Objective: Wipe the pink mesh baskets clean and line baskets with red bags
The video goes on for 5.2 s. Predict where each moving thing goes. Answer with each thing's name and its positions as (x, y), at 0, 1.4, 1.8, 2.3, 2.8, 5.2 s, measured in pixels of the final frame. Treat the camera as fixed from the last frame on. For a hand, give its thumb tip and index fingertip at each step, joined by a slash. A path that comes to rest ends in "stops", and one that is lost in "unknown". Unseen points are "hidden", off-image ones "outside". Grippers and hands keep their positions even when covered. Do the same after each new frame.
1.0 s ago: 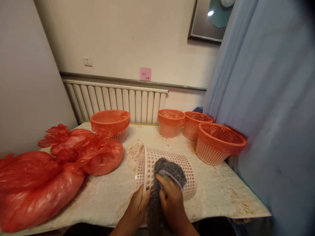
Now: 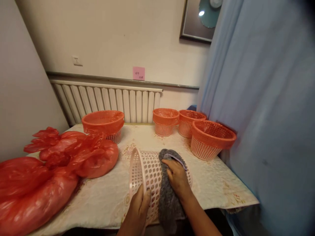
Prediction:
pink mesh basket: (157, 184) (160, 176) (159, 174) (163, 178) (160, 178) (146, 173)
gray cleaning cloth: (170, 184) (160, 180) (187, 178) (157, 177) (184, 173) (179, 218)
left hand: (151, 188)/(153, 182) (154, 188)/(158, 179) (150, 185)/(155, 182) (147, 196)/(152, 192) (144, 200)/(147, 207) (118, 175)/(117, 185)
right hand: (171, 169)/(163, 160) (160, 168)/(151, 159) (189, 165)/(184, 156) (153, 179)/(144, 167) (179, 157)/(171, 152) (181, 183)/(181, 177)

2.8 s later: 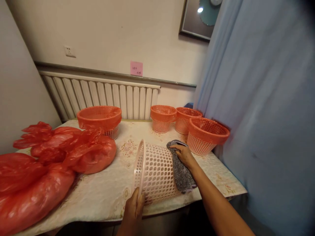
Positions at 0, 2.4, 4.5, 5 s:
pink mesh basket: (159, 172) (145, 167) (154, 166) (155, 166)
gray cleaning cloth: (181, 167) (177, 208) hidden (185, 174)
left hand: (145, 192)/(146, 199) (117, 169)/(117, 179) (129, 172)/(129, 181) (131, 172)/(131, 182)
right hand: (177, 152)/(169, 147) (179, 176)/(178, 171) unknown

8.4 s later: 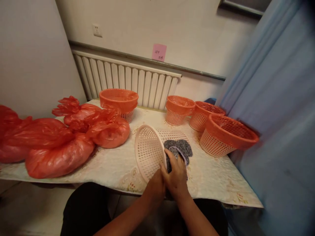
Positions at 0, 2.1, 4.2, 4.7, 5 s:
pink mesh basket: (157, 151) (181, 175) (179, 175) (176, 174) (171, 167)
gray cleaning cloth: (178, 151) hidden (168, 151) (166, 146) (160, 149)
left hand: (170, 177)/(172, 167) (160, 208)/(162, 210) (150, 176)/(147, 163) (149, 172)/(147, 160) (145, 170)/(142, 159)

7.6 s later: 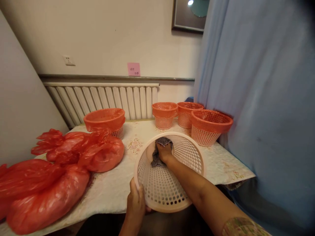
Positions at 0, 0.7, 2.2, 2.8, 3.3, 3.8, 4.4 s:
pink mesh basket: (168, 171) (171, 168) (166, 157) (163, 152) (159, 146) (160, 143) (156, 147)
gray cleaning cloth: (161, 150) (156, 168) (197, 168) (175, 175) (172, 165) (161, 158) (170, 145)
left hand: (142, 182)/(139, 176) (145, 182)/(143, 175) (145, 170)/(144, 167) (142, 159)/(141, 157) (137, 148)/(133, 143) (135, 145)/(134, 138) (134, 139)/(135, 136)
right hand: (157, 146)/(158, 142) (157, 166)/(151, 163) (197, 176)/(195, 160) (179, 192)/(168, 181) (171, 174)/(162, 171) (164, 172)/(158, 168) (174, 148)/(170, 147)

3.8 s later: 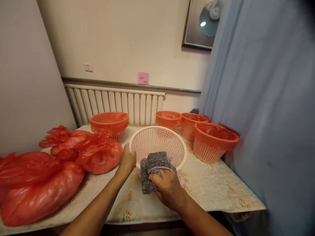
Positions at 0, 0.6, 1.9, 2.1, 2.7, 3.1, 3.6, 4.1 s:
pink mesh basket: (157, 152) (153, 156) (155, 154) (155, 154) (153, 158) (157, 154) (156, 156) (159, 155)
gray cleaning cloth: (155, 169) (167, 156) (160, 162) (162, 160) (168, 156) (163, 158) (173, 154) (175, 155)
left hand: (132, 151)/(133, 144) (132, 145)/(134, 142) (146, 157)/(148, 165) (147, 156)/(148, 163) (144, 153)/(146, 159) (147, 154)/(149, 160) (148, 153)/(150, 158) (151, 152)/(152, 158)
right hand: (156, 185)/(151, 180) (171, 160)/(167, 158) (161, 170)/(154, 166) (164, 169)/(156, 165) (173, 160)/(168, 158) (166, 167)/(160, 162) (175, 162)/(169, 158) (181, 162)/(175, 158)

